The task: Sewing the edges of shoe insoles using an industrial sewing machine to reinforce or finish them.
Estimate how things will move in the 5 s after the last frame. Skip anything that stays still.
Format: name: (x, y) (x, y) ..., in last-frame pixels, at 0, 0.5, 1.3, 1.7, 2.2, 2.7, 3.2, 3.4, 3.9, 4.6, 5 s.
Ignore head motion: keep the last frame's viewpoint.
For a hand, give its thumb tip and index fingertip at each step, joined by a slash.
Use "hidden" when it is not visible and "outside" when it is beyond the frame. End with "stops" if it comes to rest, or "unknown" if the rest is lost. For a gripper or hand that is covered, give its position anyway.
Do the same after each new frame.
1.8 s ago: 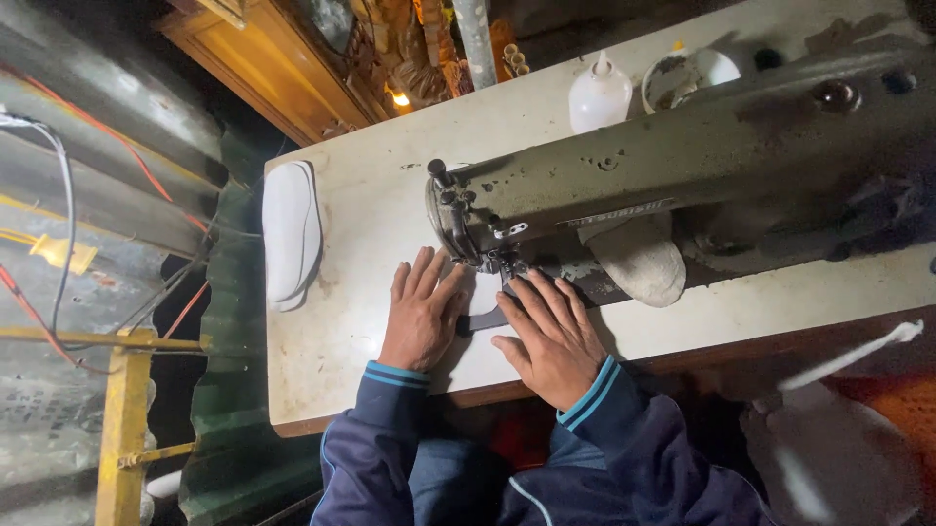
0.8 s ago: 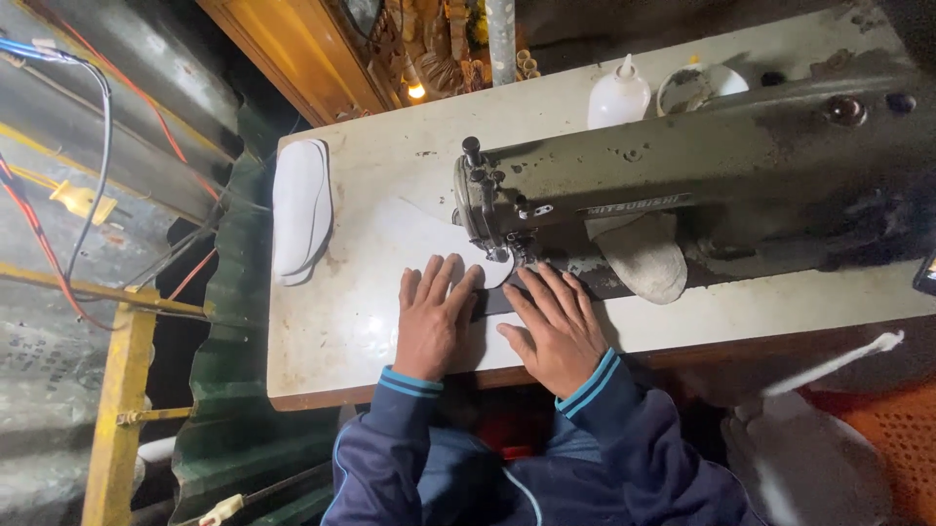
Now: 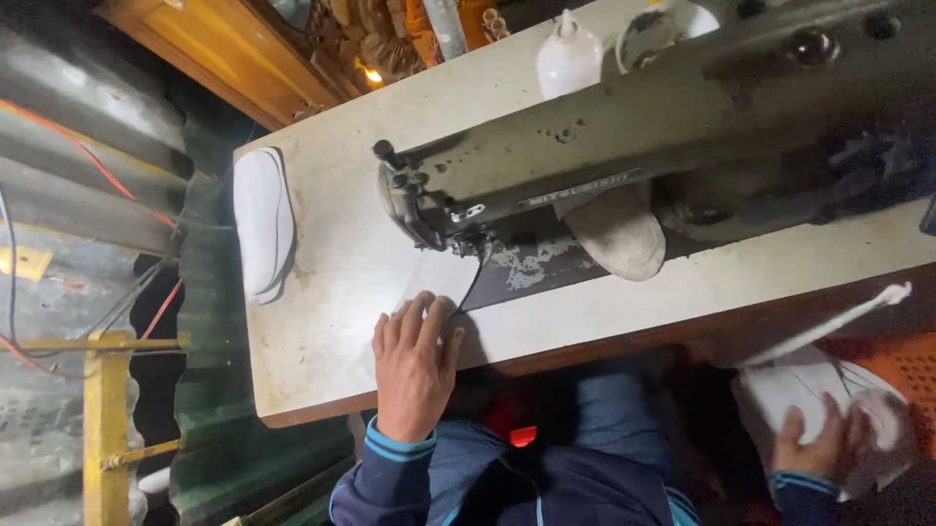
white shoe insole: (430, 297) (467, 296) (447, 285) (446, 278) (442, 269) (443, 267) (442, 257) (441, 258) (437, 240) (427, 215) (417, 197)
white shoe insole: hidden hidden hidden (769, 430) (508, 385) (480, 406) (524, 415) (520, 405) (487, 379) (481, 367) (468, 362)
left hand: (457, 333)/(447, 303) (510, 378)/(495, 340) (477, 376)/(459, 339) (471, 369)/(456, 334) (472, 378)/(443, 328) (470, 374)/(478, 336) (485, 339)/(473, 302) (456, 327)/(457, 300) (437, 312)/(445, 282) (435, 291)/(434, 266) (441, 284)/(432, 254)
right hand: (793, 413)/(825, 395) (803, 431)/(837, 429) unknown

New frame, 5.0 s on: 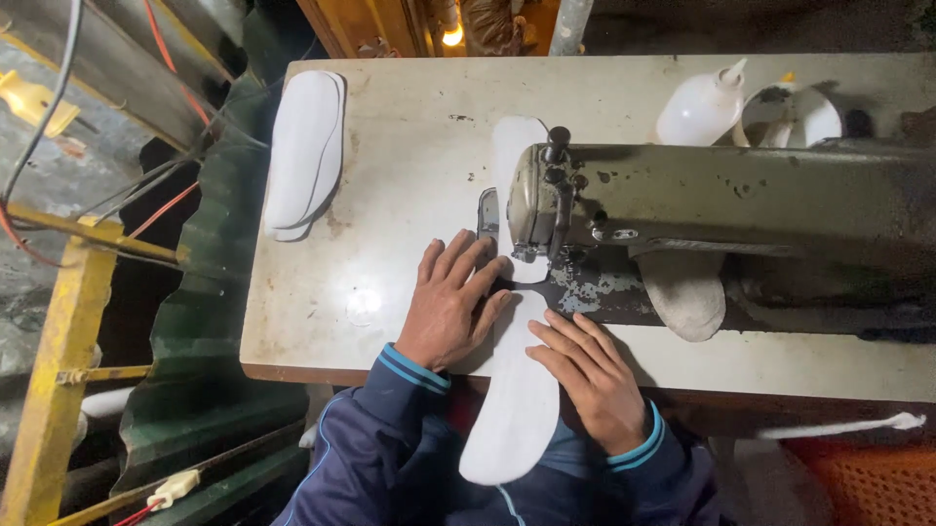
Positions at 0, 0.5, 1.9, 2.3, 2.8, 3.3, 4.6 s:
white shoe insole: (519, 199) (510, 177) (502, 138) (484, 148) (377, 112) (297, 144) (297, 144)
white shoe insole: (518, 386) (510, 359) (514, 327) (508, 310) (514, 292) (517, 281) (518, 257)
left hand: (506, 295)/(503, 260) (497, 278)/(501, 244) (492, 172)/(477, 148) (462, 204)/(469, 177) (337, 166)/(346, 147) (440, 270)/(447, 240) (491, 299)/(496, 263)
right hand: (548, 363)/(527, 349) (543, 334)/(523, 326) (565, 348)/(517, 322) (542, 366)/(515, 321) (528, 363)/(512, 321) (508, 367)/(510, 307) (522, 338)/(537, 300)

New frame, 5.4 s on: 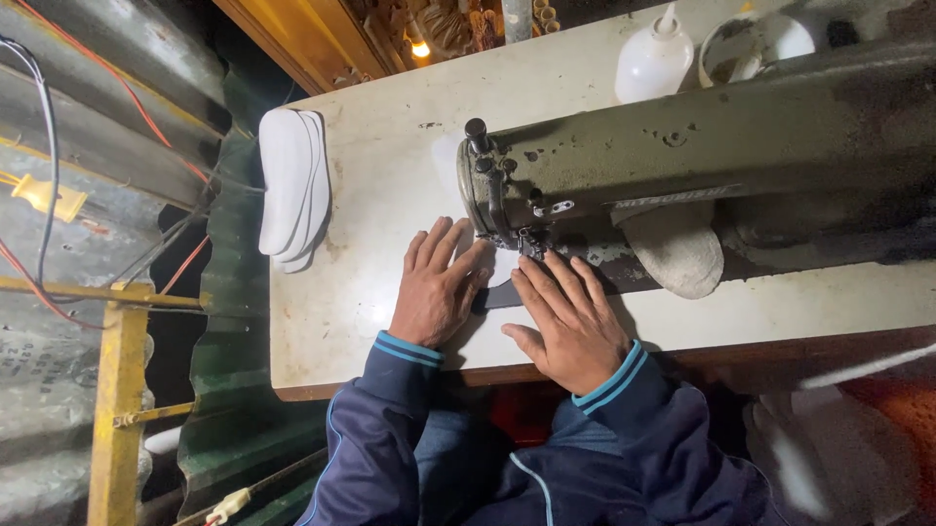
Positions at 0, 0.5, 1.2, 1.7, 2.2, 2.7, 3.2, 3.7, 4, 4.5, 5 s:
white shoe insole: (474, 219) (456, 215) (438, 262) (457, 295) (493, 309) (506, 307) (501, 289) (504, 274) (504, 263) (502, 248) (502, 235)
left hand: (483, 275)/(485, 243) (491, 276)/(488, 243) (487, 284)/(490, 252) (491, 297)/(494, 271) (490, 323)/(509, 295) (503, 349)/(507, 310) (514, 345)/(510, 306) (493, 319)/(493, 286) (500, 309)/(491, 270) (486, 287)/(485, 251) (485, 269)/(484, 241)
right hand: (502, 328)/(514, 275) (504, 329)/(513, 275) (504, 327)/(513, 275) (511, 324)/(516, 276) (527, 314)/(522, 278) (544, 308)/(526, 278) (550, 306)/(531, 277) (550, 305)/(532, 277) (548, 304)/(530, 280) (543, 306)/(527, 284) (524, 312)/(522, 278)

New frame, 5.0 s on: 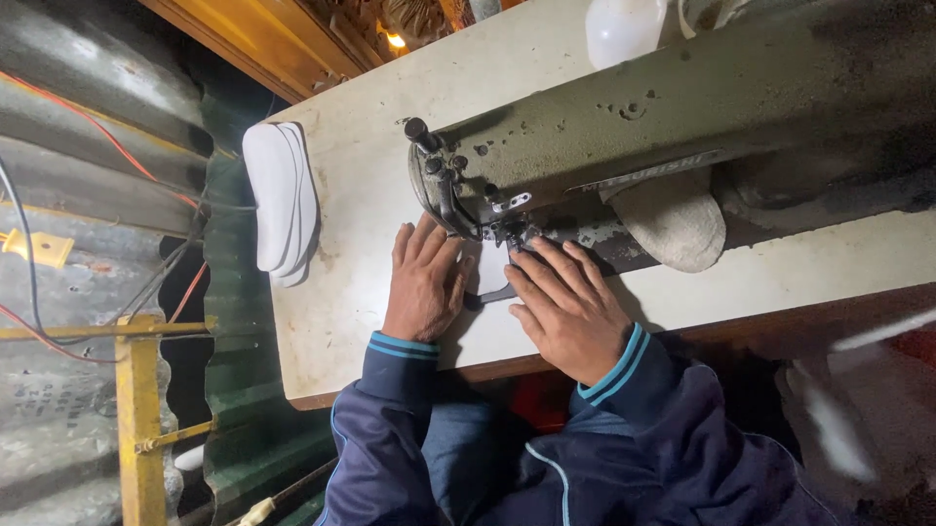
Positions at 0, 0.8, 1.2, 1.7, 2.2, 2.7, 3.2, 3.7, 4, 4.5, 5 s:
white shoe insole: (483, 226) (469, 188) (451, 195) (423, 243) (431, 292) (481, 306) (494, 307) (488, 288) (486, 274) (480, 261) (477, 250)
left hand: (472, 263)/(470, 234) (474, 252)/(471, 227) (479, 257)/(471, 248) (478, 277)/(470, 241) (477, 295)/(478, 261) (506, 345)/(496, 301) (515, 384)/(511, 346) (490, 362)/(492, 337) (487, 334)/(482, 303) (492, 330)/(479, 287) (485, 316)/(476, 277)
right hand: (510, 305)/(505, 271) (501, 312)/(503, 264) (500, 315)/(503, 264) (500, 315)/(504, 265) (502, 315)/(506, 266) (519, 301)/(512, 268) (527, 296)/(514, 271) (528, 297)/(512, 273) (518, 301)/(508, 273) stops

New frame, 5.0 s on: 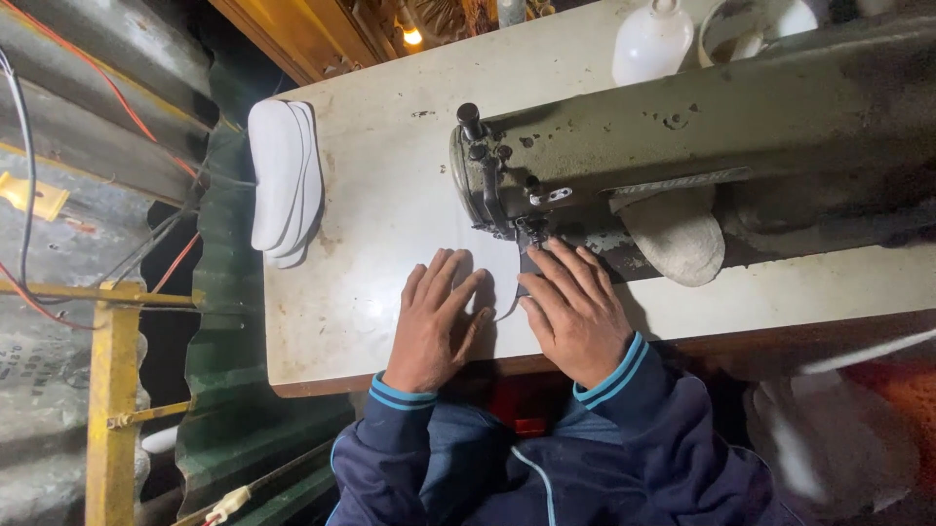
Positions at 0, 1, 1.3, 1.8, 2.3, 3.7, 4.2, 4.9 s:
white shoe insole: (490, 245) (490, 229) (484, 222) (451, 211) (438, 234) (507, 290) (506, 276) (505, 256)
left hand: (490, 312)/(485, 272) (484, 284)/(484, 242) (486, 283)/(487, 245) (487, 284)/(490, 248) (490, 283)/(484, 244) (540, 359)/(524, 310) (518, 344)/(502, 293) (508, 320)/(490, 270)

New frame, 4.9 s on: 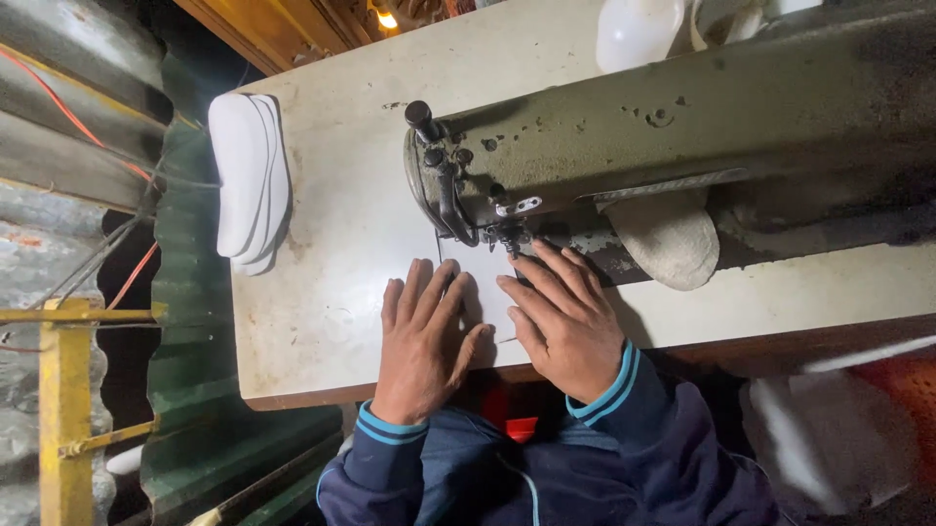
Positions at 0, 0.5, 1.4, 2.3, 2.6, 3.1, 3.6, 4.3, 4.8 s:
white shoe insole: (481, 263) (482, 254) (469, 227) (419, 250) (463, 308) (491, 299) (485, 297) (478, 283) (476, 257)
left hand: (487, 331)/(467, 277) (471, 305)/(460, 252) (459, 269)/(464, 228) (468, 282)/(464, 254) (471, 331)/(488, 284) (519, 370)/(519, 319) (512, 380)/(489, 327) (483, 354)/(465, 305) (466, 326)/(461, 292)

